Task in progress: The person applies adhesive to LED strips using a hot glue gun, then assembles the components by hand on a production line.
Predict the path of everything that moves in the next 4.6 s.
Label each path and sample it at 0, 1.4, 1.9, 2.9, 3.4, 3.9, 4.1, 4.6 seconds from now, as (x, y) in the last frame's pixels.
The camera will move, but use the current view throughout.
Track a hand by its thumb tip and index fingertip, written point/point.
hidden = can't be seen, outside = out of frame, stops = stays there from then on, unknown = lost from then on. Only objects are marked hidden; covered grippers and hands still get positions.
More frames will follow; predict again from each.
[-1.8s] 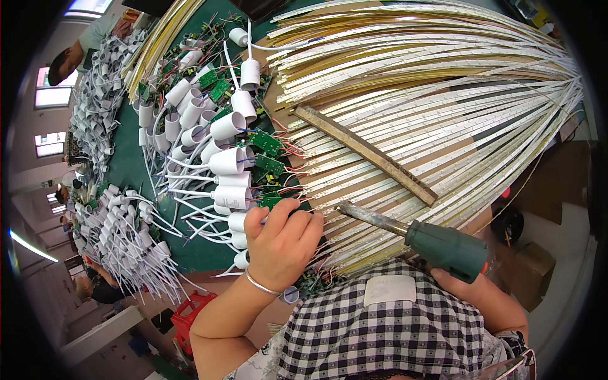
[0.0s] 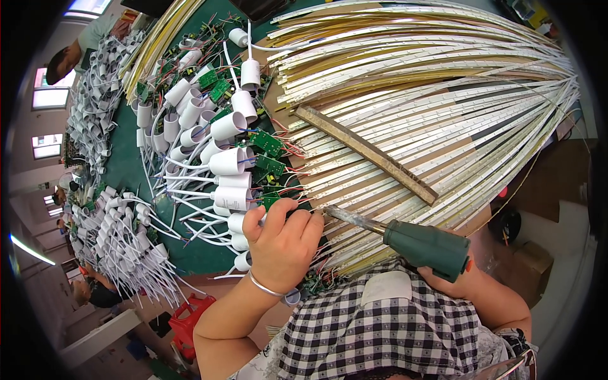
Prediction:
green soldering gun: (421, 244) (439, 250) (437, 249) (426, 250) (480, 214) (502, 13) outside outside
right hand: (414, 275)/(410, 246) (428, 276)/(421, 252) (427, 275)/(421, 250) (415, 277)/(411, 252) (466, 248)/(463, 203) unknown

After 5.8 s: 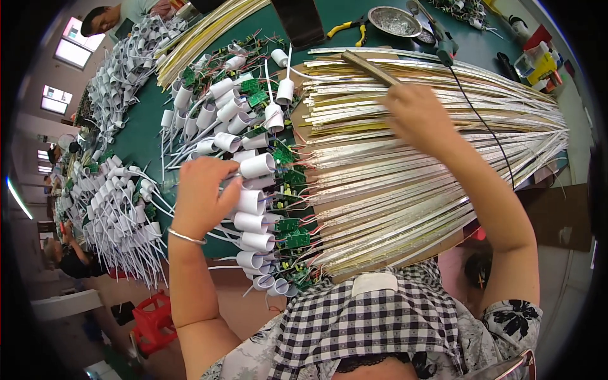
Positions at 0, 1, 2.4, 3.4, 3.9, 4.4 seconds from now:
wooden bar: (385, 77) (400, 88) (386, 80) (383, 197) (366, 206) (366, 206)
white LED strip: hidden (455, 141) (485, 137) (470, 152) (473, 153) (483, 144)
left hand: (235, 180)/(238, 170) (183, 92)/(194, 88) (422, 118)/(426, 116) (372, 219)/(391, 199) (373, 206)/(377, 201) (379, 211)/(395, 206)
right hand: (390, 119)/(380, 98) (369, 160)/(367, 144) (451, 128)/(452, 117) (434, 173)/(436, 172) (418, 170)/(434, 175) (424, 161)/(437, 167)

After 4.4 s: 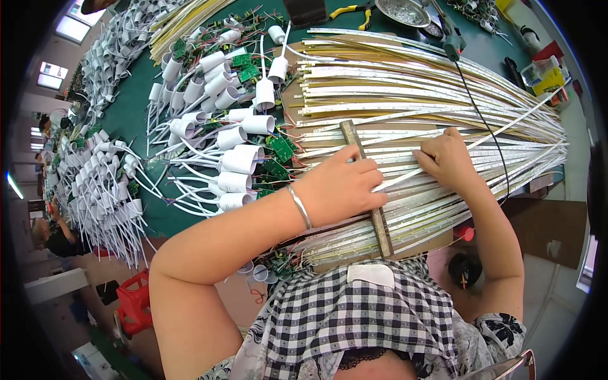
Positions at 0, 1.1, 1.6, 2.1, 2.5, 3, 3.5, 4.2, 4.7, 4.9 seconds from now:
green soldering gun: (452, 40) (453, 41) (536, 27) (537, 96) (509, 189) (458, 248) (441, 261) (429, 268) (428, 272) (433, 272)
white LED strip: (480, 142) (462, 154) stops
white lamp socket with circuit board: hidden hidden (206, 118) (194, 105) (215, 152) (255, 224) stops
left hand: (365, 201)/(383, 196) (184, 106)/(188, 99) (208, 122)/(208, 111) (199, 106)/(198, 103) (258, 218)/(261, 215) (322, 225)/(331, 218) stops
right hand: (417, 153)/(429, 160) (442, 34)/(451, 51) (507, 11)/(522, 23) unknown

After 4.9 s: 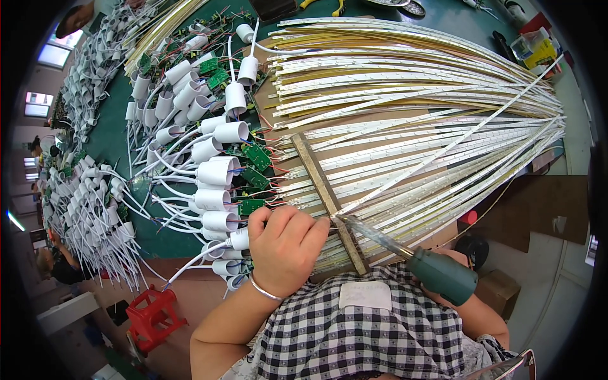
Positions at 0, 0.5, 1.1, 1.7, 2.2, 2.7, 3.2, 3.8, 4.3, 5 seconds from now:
green soldering gun: (439, 273) (437, 269) (436, 269) (434, 270) (431, 270) (447, 155) (474, 131) (510, 143) (528, 159) (516, 161)
white LED strip: (458, 141) (458, 141) (458, 141) (458, 141) (458, 141) (482, 134) (503, 116) (545, 120) (509, 132) (509, 132)
white LED strip: hidden hidden hidden hidden hidden hidden hidden hidden (457, 96) (449, 139)
left hand: (315, 230)/(324, 222) (314, 231)/(323, 223) (317, 228)/(321, 224) (315, 227)/(319, 224) (315, 228)/(319, 225) (316, 225)/(318, 224) (316, 223)/(319, 221) (321, 237)/(326, 230) (309, 118)/(314, 112) (327, 210)/(336, 169)
right hand: (416, 280)/(416, 268) (418, 272)/(416, 262) (414, 272)/(413, 266) (415, 276)/(412, 267) (409, 280)/(408, 262) (437, 184)/(423, 136) (467, 151)/(452, 121) (497, 154)/(495, 124) (521, 166)/(520, 142) (508, 179)/(503, 142)

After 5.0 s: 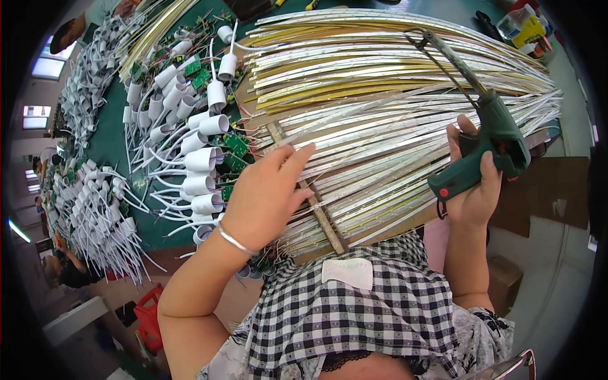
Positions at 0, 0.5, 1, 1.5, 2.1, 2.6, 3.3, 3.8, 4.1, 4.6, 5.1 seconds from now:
green soldering gun: (499, 135) (466, 136) (452, 145) (454, 142) (440, 133) (424, 117) (414, 111) (433, 111) (428, 121) (457, 127) (484, 126)
white LED strip: (423, 116) (393, 134) (401, 129) (403, 133) (389, 141) (371, 144) (362, 145) (367, 142) (367, 142) (391, 140) (405, 145)
left hand: (305, 192)/(310, 151) (285, 206)/(283, 196) (293, 200)/(286, 202) (302, 192)/(298, 190) (289, 195)/(282, 196) (287, 184)/(286, 182) (303, 203)/(297, 204) (304, 198)/(277, 153) (310, 176)/(285, 134) (310, 182)/(303, 177) (314, 188)/(306, 183)
right hand: (490, 153)/(484, 116) (458, 166)/(441, 117) (445, 169)/(429, 129) (443, 169)/(427, 129) (434, 161)/(416, 119) (419, 140)/(400, 105) (405, 132)/(389, 95) (424, 137)/(404, 98) (422, 148)/(402, 106) (449, 155)/(431, 111) (472, 153)/(460, 108)

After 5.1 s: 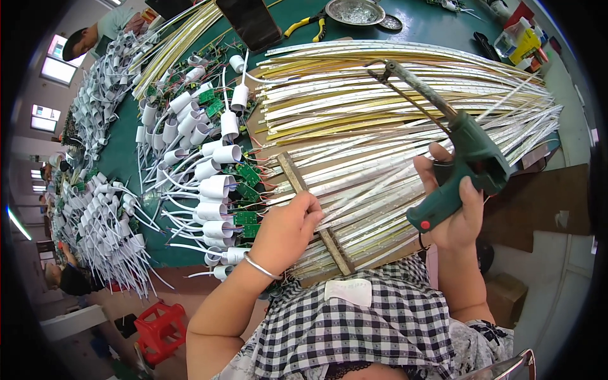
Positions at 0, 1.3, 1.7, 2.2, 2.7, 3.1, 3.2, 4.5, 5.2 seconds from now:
green soldering gun: (477, 154) (467, 161) (461, 165) (434, 192) (368, 199) (375, 206) (376, 210) (422, 267) (416, 268)
white LED strip: (404, 176) (392, 190) (392, 190) (392, 190) (434, 177) stops
white lamp socket with circuit board: hidden (198, 72) (197, 65) (223, 199) (252, 210) (256, 213) (256, 214) (255, 207) (255, 206)
left hand: (321, 215)/(313, 211) (218, 89)/(215, 88) (228, 87)/(227, 85) (273, 240)/(280, 230) (299, 242)/(305, 232) (300, 244)/(308, 236) (300, 244)/(308, 237) (305, 237)/(303, 235) (306, 237)/(303, 234)
right hand: (466, 180)/(456, 137) (458, 189)/(450, 149) (451, 191)/(443, 151) (428, 220)/(407, 181) (356, 236)/(343, 197) (361, 244)/(348, 201) (364, 247)/(351, 203) (398, 283)/(397, 266) (398, 275)/(394, 266)

